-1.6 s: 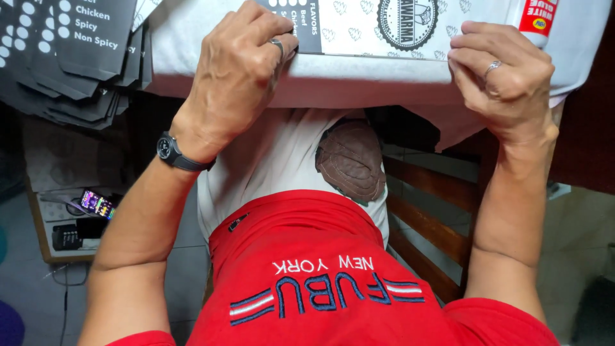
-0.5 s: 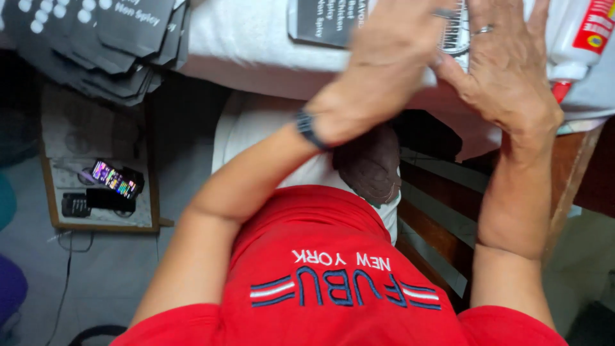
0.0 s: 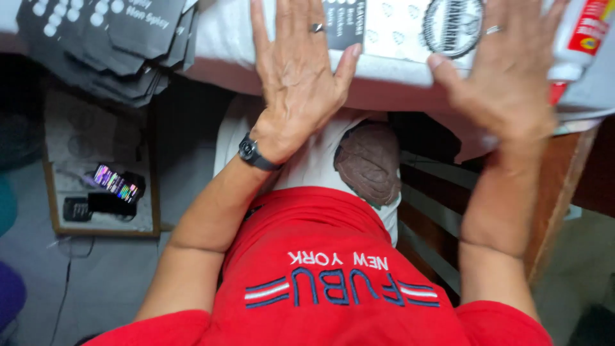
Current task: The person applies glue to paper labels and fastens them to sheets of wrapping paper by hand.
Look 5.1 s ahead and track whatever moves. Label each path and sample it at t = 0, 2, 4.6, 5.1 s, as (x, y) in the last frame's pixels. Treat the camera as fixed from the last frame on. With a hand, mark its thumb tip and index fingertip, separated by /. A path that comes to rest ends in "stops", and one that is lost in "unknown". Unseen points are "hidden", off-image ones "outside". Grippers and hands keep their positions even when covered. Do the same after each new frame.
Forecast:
white glue bottle with red label: (584, 34) (589, 37) (554, 51) (597, 34)
printed shawarma wrapper: (146, 17) (442, 27) (428, 28) (430, 27)
left hand: (359, 45)/outside (379, 46)/(367, 32) (346, 36)/(343, 38) (338, 27)/(335, 42)
right hand: (431, 63)/outside (576, 46)/(605, 31) (533, 36)/(531, 46) (504, 42)/(505, 54)

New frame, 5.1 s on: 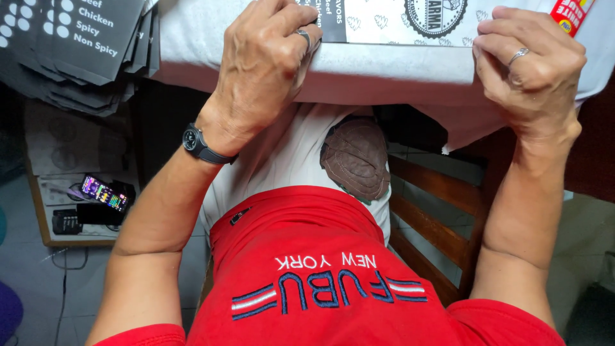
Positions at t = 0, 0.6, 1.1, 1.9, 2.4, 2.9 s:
printed shawarma wrapper: (399, 19) (394, 21) (399, 17) (404, 16) (354, 20) (353, 27)
left hand: (306, 24)/(304, 40) (305, 29)/(330, 32) (329, 49)/(327, 35) (340, 25)/(315, 4) (283, 32)/outside (294, 44)/outside
right hand: (478, 30)/(479, 42) (442, 30)/(451, 23) (466, 43)/(495, 2) (472, 46)/outside (409, 59)/outside unknown

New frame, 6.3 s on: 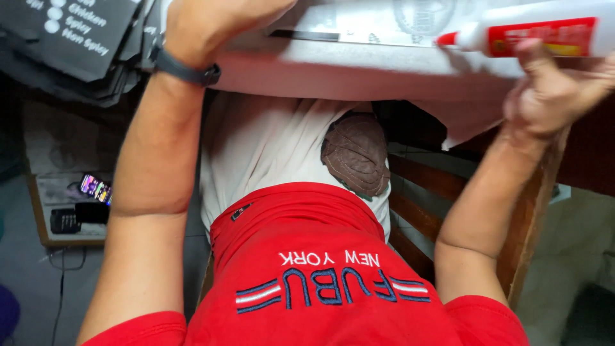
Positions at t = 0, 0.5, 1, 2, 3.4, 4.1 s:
white glue bottle with red label: (538, 37) (376, 8) (546, 5) (546, 5) (546, 5) hidden
printed shawarma wrapper: hidden hidden (385, 26) (380, 7) (374, 4) (354, 12)
right hand: (516, 35)/(587, 13) (393, 18)/(433, 13) unknown

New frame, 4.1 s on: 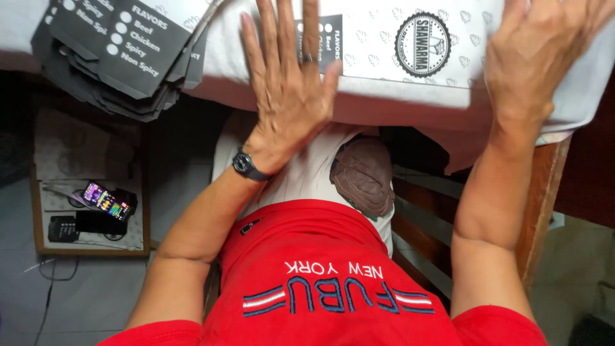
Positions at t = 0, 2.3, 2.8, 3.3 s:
white glue bottle with red label: hidden (579, 72) (440, 56) (560, 57)
printed shawarma wrapper: (142, 40) hidden hidden (410, 52)

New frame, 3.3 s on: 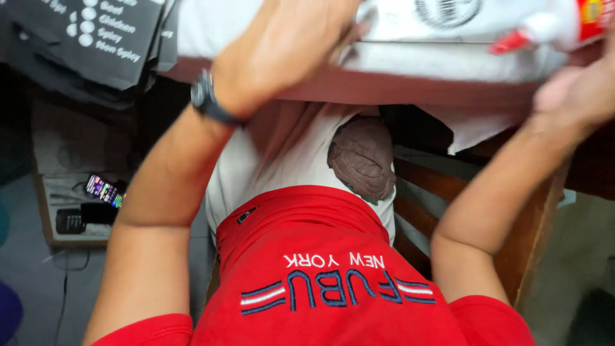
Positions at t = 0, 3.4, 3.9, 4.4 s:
white glue bottle with red label: (581, 19) (605, 47) (468, 28) (588, 11)
right hand: (607, 12)/(612, 4) (614, 43)/outside (457, 36)/(547, 4) outside/(611, 4)

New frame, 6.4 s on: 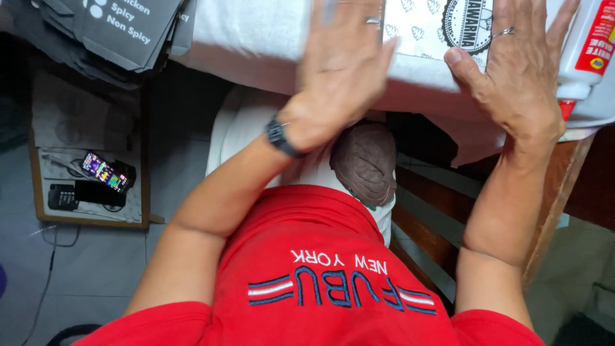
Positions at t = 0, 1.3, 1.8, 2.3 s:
printed shawarma wrapper: (130, 21) outside (333, 9) (442, 24)
left hand: (398, 41)/outside outside outside (377, 41)/(381, 31)

